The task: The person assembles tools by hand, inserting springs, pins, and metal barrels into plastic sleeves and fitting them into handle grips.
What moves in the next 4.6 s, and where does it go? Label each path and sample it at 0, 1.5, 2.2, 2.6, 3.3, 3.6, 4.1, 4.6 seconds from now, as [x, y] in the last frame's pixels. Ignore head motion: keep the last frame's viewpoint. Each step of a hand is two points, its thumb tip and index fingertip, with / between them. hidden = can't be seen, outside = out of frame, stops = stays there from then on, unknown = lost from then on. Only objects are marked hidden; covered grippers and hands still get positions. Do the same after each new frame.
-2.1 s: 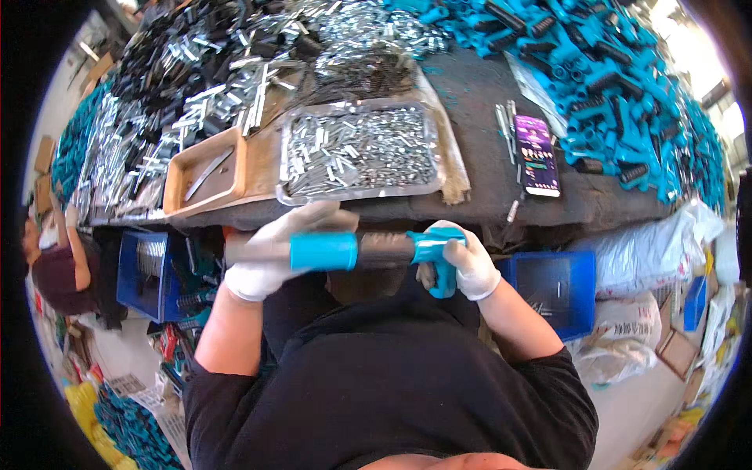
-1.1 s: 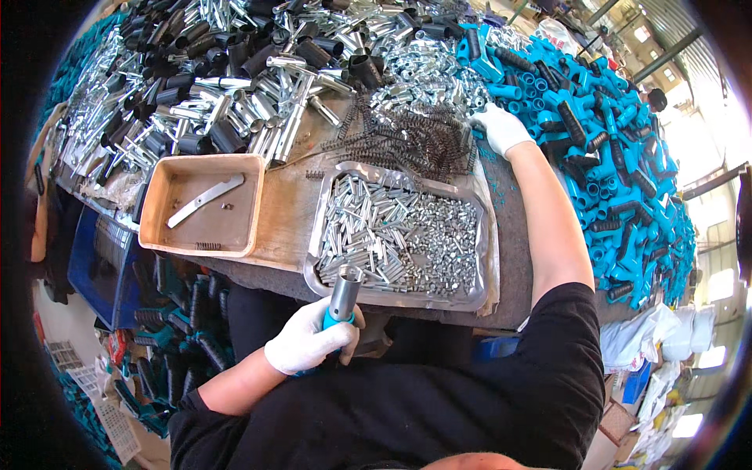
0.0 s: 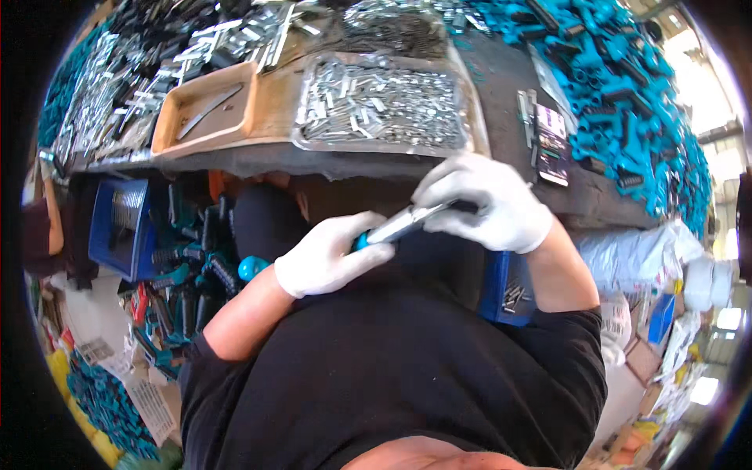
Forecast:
teal and black pistol-grip tool with metal barrel: [341, 248] [368, 323] [377, 310] [370, 309] [330, 284] [331, 275] [343, 281] [349, 251]
small silver nozzle tip: [439, 208] hidden hidden hidden hidden [423, 237] [447, 241] [416, 234]
left hand: [391, 256]/[386, 232] [399, 325]/[398, 299] [400, 312]/[393, 289] [411, 312]/[398, 289] [378, 288]/[366, 271] [376, 276]/[366, 254] [400, 291]/[385, 272] [404, 227]/[400, 208]
right hand: [433, 223]/[428, 208] [446, 298]/[445, 285] [440, 303]/[437, 292] [446, 296]/[446, 284] [404, 266]/[401, 251] [401, 252]/[404, 241] [413, 266]/[406, 232] [357, 249]/[358, 231]

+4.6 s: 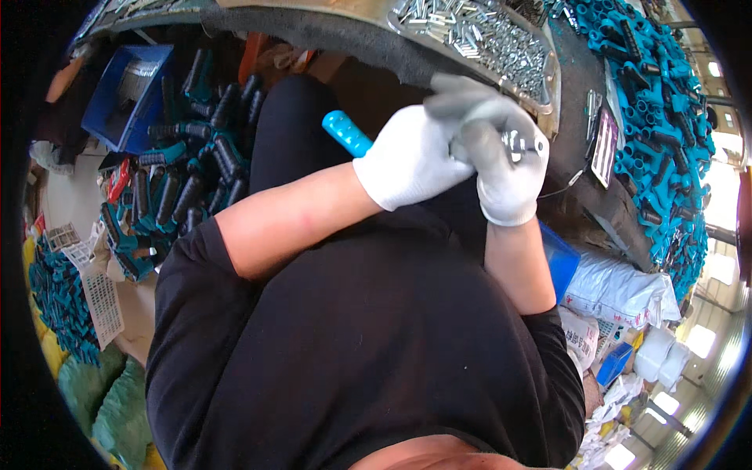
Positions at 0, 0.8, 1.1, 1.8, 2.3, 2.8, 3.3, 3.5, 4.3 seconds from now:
teal and black pistol-grip tool with metal barrel: [423, 147] [416, 149] [409, 145] hidden hidden hidden [481, 169] [405, 201] [330, 227]
left hand: [484, 146]/[489, 125] [369, 98]/[379, 115] [365, 97]/[375, 108] [431, 159]/[435, 111] [417, 175]/[437, 141] [433, 173]/[448, 132] [391, 141]/[391, 146] [326, 154]/[323, 187] [251, 198]/[262, 225]
right hand: [452, 138]/[456, 121] [435, 169]/[443, 152] [429, 165]/[435, 151] [415, 132]/[419, 129] [386, 137]/[389, 128] [412, 153]/[414, 139] [542, 210]/[538, 162] [473, 223]/[468, 185] [394, 255]/[382, 211]

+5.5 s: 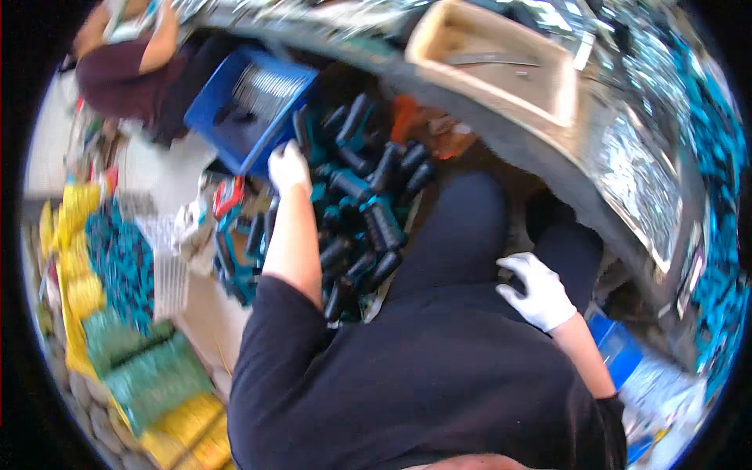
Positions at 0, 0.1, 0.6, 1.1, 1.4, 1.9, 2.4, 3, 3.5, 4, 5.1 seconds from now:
slotted silver metal barrel: hidden hidden hidden hidden hidden hidden hidden [664, 163] [633, 285] [626, 309] [597, 324]
left hand: [293, 141]/[291, 146] [290, 156]/[284, 154] [409, 161]/[413, 152] [605, 130]/[599, 110] [577, 112]/[563, 94] [608, 79]/[600, 66] [568, 46]/[560, 44] [664, 179]/[655, 155] [651, 304]/[648, 279] [627, 337]/[635, 291] [609, 323]/[594, 321]
right hand: [502, 290]/[503, 265] [493, 292]/[494, 267] [572, 304]/[580, 288] [660, 256]/[671, 247] [653, 257]/[666, 247] [658, 263]/[669, 251] [653, 266]/[664, 247] [682, 270]/[704, 260] [606, 328]/[588, 330] [605, 343]/[585, 345] [572, 341]/[574, 340]

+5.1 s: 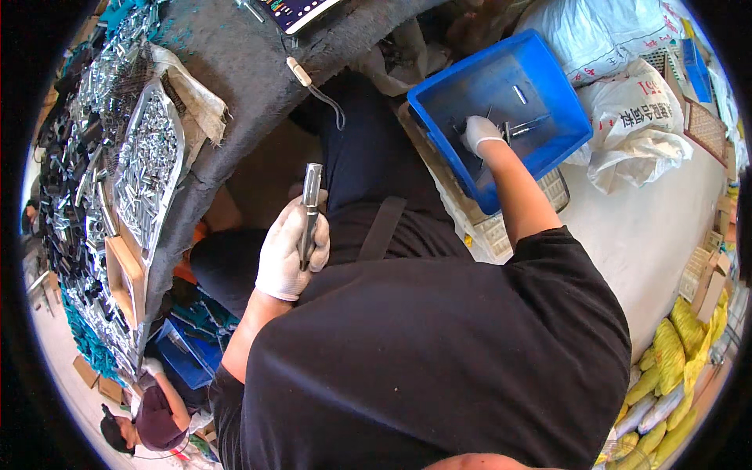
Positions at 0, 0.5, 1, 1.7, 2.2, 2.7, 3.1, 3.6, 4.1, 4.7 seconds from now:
slotted silver metal barrel: [309, 211] [326, 202] [316, 203] [329, 194] [320, 210] [313, 217] [308, 226] [306, 215] [306, 211] [302, 219]
thin metal rod with knob end: hidden [349, 207] [345, 206] [357, 198] [346, 220] [338, 230] [335, 236] [333, 225] [333, 221] [328, 227]
short stepped metal cylinder: [519, 94] [519, 94] [493, 99] [423, 117] [354, 195] [344, 211] [344, 212] [349, 198] [347, 195] [330, 207]
left hand: [298, 205]/[325, 196] [348, 218]/[345, 209] [339, 215]/[339, 213] [352, 210]/[354, 200] [344, 230]/[350, 213] [336, 239]/[345, 223] [334, 244]/[340, 231] [329, 231]/[335, 219] [330, 227]/[334, 218] [324, 236]/[330, 221]
right hand: [465, 133]/[469, 128] [357, 196]/[355, 195] [490, 71]/[492, 69] [429, 117]/[418, 98] [362, 190]/[349, 174] [351, 199]/[346, 187] [349, 208]/[340, 199] [467, 117]/[472, 110] [470, 120]/[474, 117] [362, 202]/[361, 190]

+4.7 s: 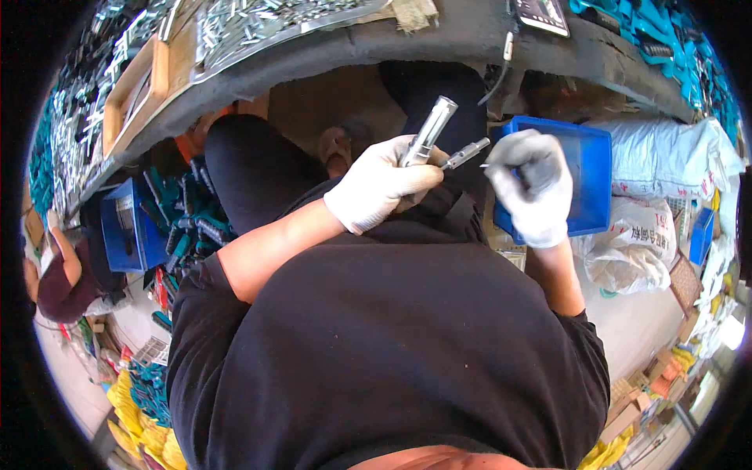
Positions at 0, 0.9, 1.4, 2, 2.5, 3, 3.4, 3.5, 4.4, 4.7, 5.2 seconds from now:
slotted silver metal barrel: [421, 147] [396, 166] [393, 167] [393, 160] [389, 159] [390, 164] [392, 163] [383, 151] [367, 148] [361, 139] [354, 157]
thin metal rod with knob end: [442, 169] hidden hidden hidden hidden hidden hidden hidden hidden [430, 129] [423, 115]
left hand: [439, 173]/[440, 166] [403, 191]/[403, 174] [393, 202]/[381, 187] [388, 196]/[380, 176] [386, 196]/[378, 176] [383, 198]/[377, 180] [380, 199]/[375, 177] [382, 195]/[375, 176] [377, 185]/[379, 171] [358, 154]/[382, 141] [345, 165]/[377, 166]
right hand: [496, 167]/[513, 157] [427, 181]/[427, 160] [410, 194]/[405, 171] [404, 184]/[398, 159] [398, 187]/[392, 161] [398, 194]/[387, 170] [395, 191]/[391, 174] [401, 179]/[399, 165] [408, 180]/[397, 166] [493, 125]/[474, 114] [484, 102]/[459, 91]

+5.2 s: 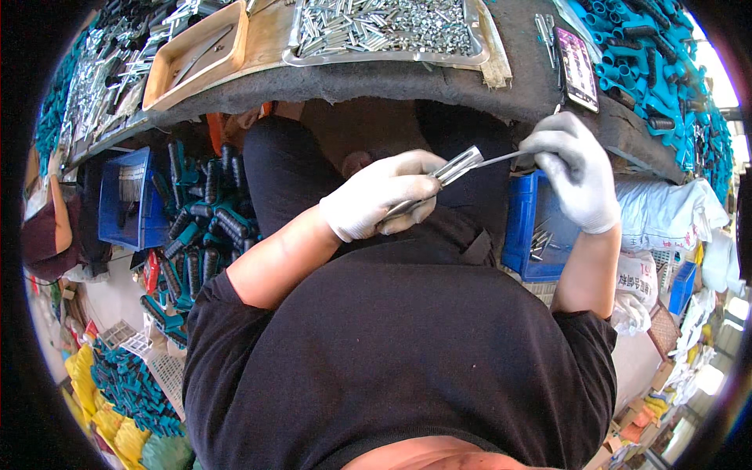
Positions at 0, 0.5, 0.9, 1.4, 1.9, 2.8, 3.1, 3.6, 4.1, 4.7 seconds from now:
slotted silver metal barrel: [437, 180] [441, 190] [444, 201] [438, 202] [430, 182] [340, 148] [339, 147] [351, 152] [351, 152] [331, 157]
short stepped metal cylinder: hidden hidden [508, 185] [498, 179] [463, 159] [369, 117] [370, 120] [382, 126] [382, 125] [360, 128]
left hand: [437, 184]/[448, 192] [436, 187]/[454, 187] [437, 202]/[447, 212] [431, 202]/[446, 210] [421, 185]/[441, 183] [330, 151]/[361, 148] [326, 149]/[356, 146] [340, 153]/[368, 156] [340, 155]/[368, 154] [318, 159]/[348, 157]
right hand: [544, 158]/[531, 147] [507, 176]/[499, 164] [497, 196]/[498, 177] [500, 173]/[492, 172] [476, 149]/[456, 148] outside outside outside outside outside

